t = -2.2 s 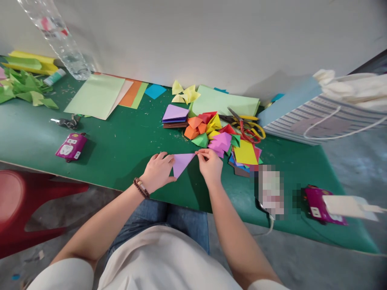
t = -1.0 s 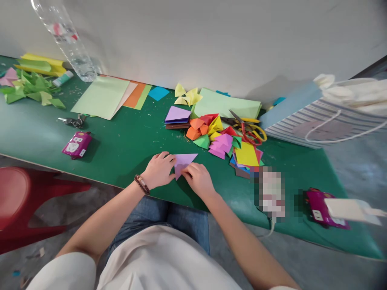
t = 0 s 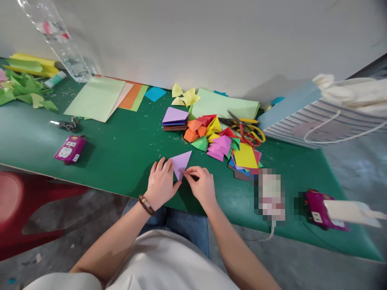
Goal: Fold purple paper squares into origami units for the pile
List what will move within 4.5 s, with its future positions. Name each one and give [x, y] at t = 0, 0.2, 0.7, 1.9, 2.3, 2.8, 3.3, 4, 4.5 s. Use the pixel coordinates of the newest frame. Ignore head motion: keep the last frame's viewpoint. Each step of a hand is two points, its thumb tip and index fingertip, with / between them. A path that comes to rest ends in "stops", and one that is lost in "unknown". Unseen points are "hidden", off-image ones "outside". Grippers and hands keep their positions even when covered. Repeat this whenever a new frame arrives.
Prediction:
light purple paper square: [180, 164] [181, 163] [180, 164] [180, 164] [180, 164] [180, 180] [179, 183] [180, 174] [183, 174]
left hand: [179, 179]/[176, 164] [179, 180]/[176, 164] [179, 181]/[176, 164] [174, 176]/[175, 164] [177, 175]/[174, 166] [186, 184]/[185, 173] [170, 189]/[172, 172] [180, 186]/[180, 178] [184, 190]/[180, 177]
right hand: [185, 171]/[186, 174] [187, 166]/[189, 169] [193, 152]/[193, 155] [183, 171]/[185, 176] [184, 182]/[183, 178] [191, 177]/[188, 179] [188, 181]/[176, 173] [194, 174]/[194, 175] [186, 168]/[188, 168]

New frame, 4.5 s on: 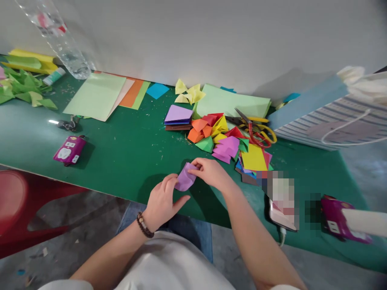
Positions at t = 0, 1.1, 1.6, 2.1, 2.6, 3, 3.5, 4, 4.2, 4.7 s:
left hand: [187, 195]/[183, 181] [184, 189]/[184, 190] [182, 187]/[186, 185] [181, 187]/[185, 186] [180, 185]/[177, 187] [179, 182]/[183, 181] stops
right hand: [189, 171]/[191, 171] [186, 163]/[187, 164] [186, 162]/[188, 163] stops

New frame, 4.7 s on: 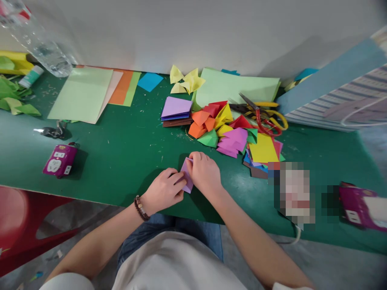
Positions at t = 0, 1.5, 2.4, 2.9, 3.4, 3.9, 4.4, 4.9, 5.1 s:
left hand: [182, 187]/[186, 185] [187, 206]/[188, 190] [177, 184]/[183, 180] [178, 183]/[184, 178] [178, 182]/[183, 178] [178, 181]/[180, 181] [182, 180]/[184, 177] stops

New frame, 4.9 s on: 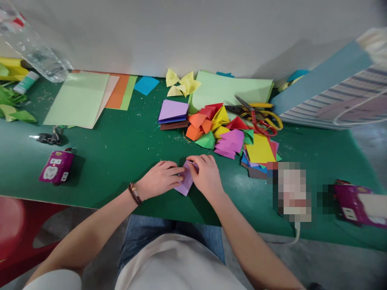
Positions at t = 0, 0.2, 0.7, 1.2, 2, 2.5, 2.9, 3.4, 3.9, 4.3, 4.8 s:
left hand: [181, 184]/[182, 181] [181, 184]/[183, 180] [181, 185]/[181, 183] [181, 185]/[183, 181] [188, 194]/[187, 186] [189, 193]/[188, 185] [188, 194]/[187, 187] [187, 193]/[187, 179] [187, 193]/[187, 179] [187, 192]/[187, 179] [189, 196]/[190, 189]
right hand: [190, 163]/[187, 161] [190, 163]/[187, 161] [191, 177]/[192, 181] [190, 186]/[191, 192] [199, 185]/[197, 183] [199, 175]/[199, 177] [197, 164]/[198, 165] [192, 165]/[193, 168] [196, 181]/[198, 183] [199, 199]/[201, 200] [194, 171]/[195, 169]

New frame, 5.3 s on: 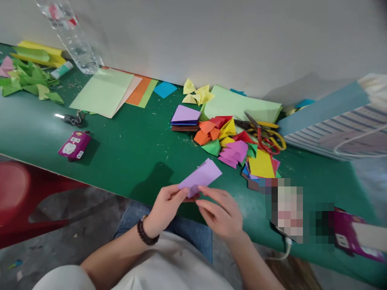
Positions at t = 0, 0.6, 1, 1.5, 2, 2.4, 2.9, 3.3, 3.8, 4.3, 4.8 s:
light purple paper square: [200, 178] [201, 191] [196, 183] [200, 182] [193, 177] [197, 172] [194, 175] [195, 175] [195, 178] stops
left hand: [191, 188]/[196, 194] [195, 194]/[196, 200] [181, 177]/[180, 186] [195, 180]/[191, 160] [178, 174]/[187, 167] [186, 186]/[196, 181] [200, 202]/[197, 180] [192, 196]/[197, 183] [193, 205]/[196, 190] [197, 206]/[197, 191] [197, 206]/[199, 192]
right hand: [203, 203]/[198, 204] [215, 182]/[213, 187] [220, 185]/[217, 170] [220, 185]/[215, 180] [212, 194]/[201, 177] [216, 178]/[204, 176] [203, 170]/[205, 174] [198, 166]/[200, 167] [196, 168]/[198, 166] [195, 168]/[194, 168] [196, 167]/[194, 166]

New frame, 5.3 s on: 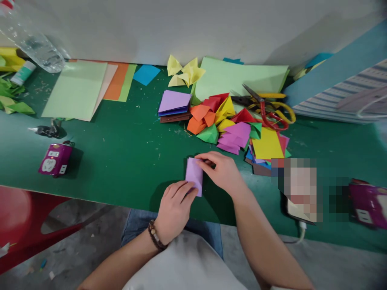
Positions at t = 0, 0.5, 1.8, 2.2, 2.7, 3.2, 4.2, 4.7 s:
left hand: [191, 198]/[200, 191] [192, 200]/[201, 193] [188, 191]/[193, 182] [188, 191]/[191, 183] [188, 193]/[191, 183] [183, 184]/[187, 184] [190, 182]/[192, 178] [190, 182]/[191, 177]
right hand: [199, 161]/[195, 160] [198, 162]/[193, 162] [194, 162]/[197, 163] [194, 161]/[197, 163] [194, 162]/[197, 163] [194, 162]/[196, 163] [197, 157]/[194, 155] [202, 173]/[198, 166]

